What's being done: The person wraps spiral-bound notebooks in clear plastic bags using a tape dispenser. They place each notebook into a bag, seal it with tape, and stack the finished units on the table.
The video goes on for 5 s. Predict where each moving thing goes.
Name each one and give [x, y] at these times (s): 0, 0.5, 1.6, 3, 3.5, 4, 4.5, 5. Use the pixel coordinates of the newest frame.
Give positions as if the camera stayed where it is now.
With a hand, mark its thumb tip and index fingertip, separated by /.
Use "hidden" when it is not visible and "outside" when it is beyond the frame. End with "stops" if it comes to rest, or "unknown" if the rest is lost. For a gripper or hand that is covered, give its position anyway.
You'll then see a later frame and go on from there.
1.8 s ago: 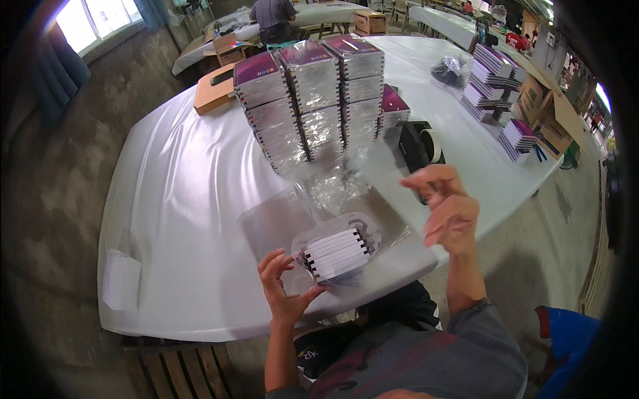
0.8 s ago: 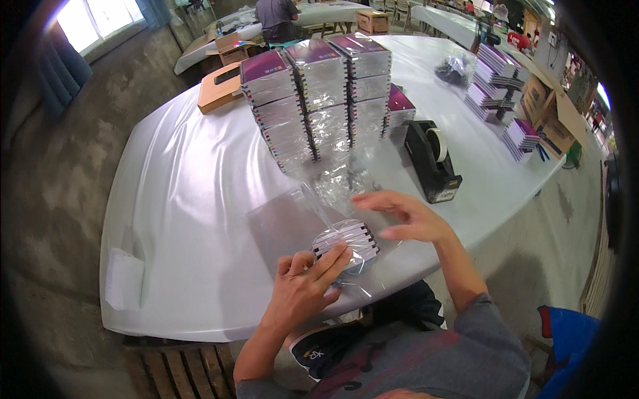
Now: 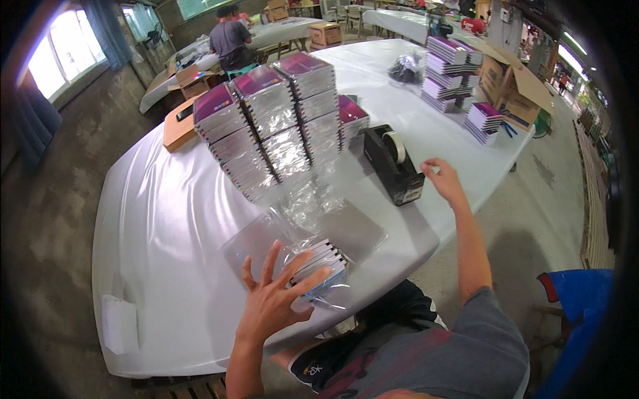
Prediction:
left hand: [310, 313]/[325, 276] [306, 314]/[322, 277] [306, 316]/[327, 273] [319, 269]/[263, 230] [317, 270]/[263, 231] [318, 268]/[266, 229] [311, 253]/[304, 253] [305, 261]/[300, 248]
right hand: [420, 167]/[424, 164] [417, 173]/[411, 177] [344, 250]/[305, 209] [328, 246]/[309, 235] [306, 218]/[295, 203] [305, 235]/[294, 233] [317, 261]/[308, 247] [315, 256]/[311, 248]

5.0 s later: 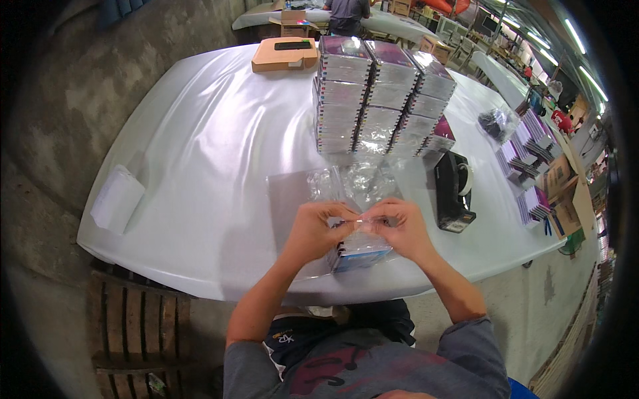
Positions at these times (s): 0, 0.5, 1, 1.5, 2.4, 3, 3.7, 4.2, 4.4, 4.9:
stack of spiral notebooks in clear plastic bag: [361, 245] [365, 238] [371, 236] [371, 236] [370, 236] [368, 239] [415, 239] [498, 130] [470, 115] [447, 123]
left hand: [355, 229]/[356, 215] [354, 260]/[362, 232] [367, 258]/[369, 240] [365, 258]/[368, 239] [368, 262]/[363, 242] [357, 267]/[365, 233] [395, 291]/[420, 255] [334, 282]/[330, 224] [334, 289]/[332, 228] unknown
right hand: [365, 229]/[365, 220] [388, 268]/[371, 264] [471, 204]/[467, 208] [482, 216]/[475, 207] [400, 246]/[393, 252] [370, 255]/[366, 268] [448, 257]/[432, 226] [505, 141]/[500, 133] [478, 121]/[473, 114] [470, 140]/[468, 135]

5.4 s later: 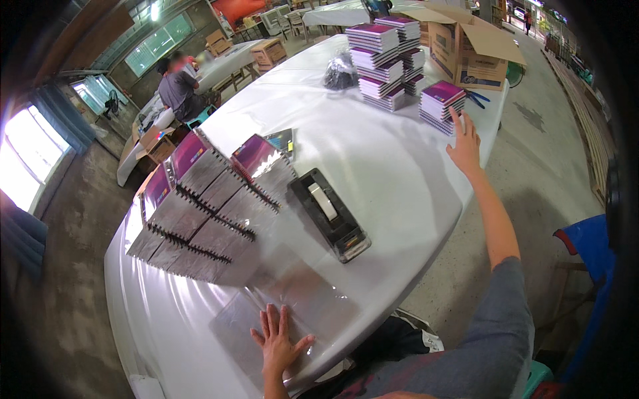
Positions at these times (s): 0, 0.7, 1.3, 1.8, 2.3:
stack of purple spiral notebooks: [442, 101] [442, 100] [444, 84] [260, 331] [263, 336]
left hand: [317, 340]/[282, 309] [316, 339]/[282, 312] [319, 338]/[283, 309] [299, 353]/[218, 325] [298, 354]/[249, 324]
right hand: [452, 144]/[452, 109] [440, 121]/[437, 94] [446, 103]/[449, 73] [314, 323]/[267, 292] [285, 348]/[267, 287]

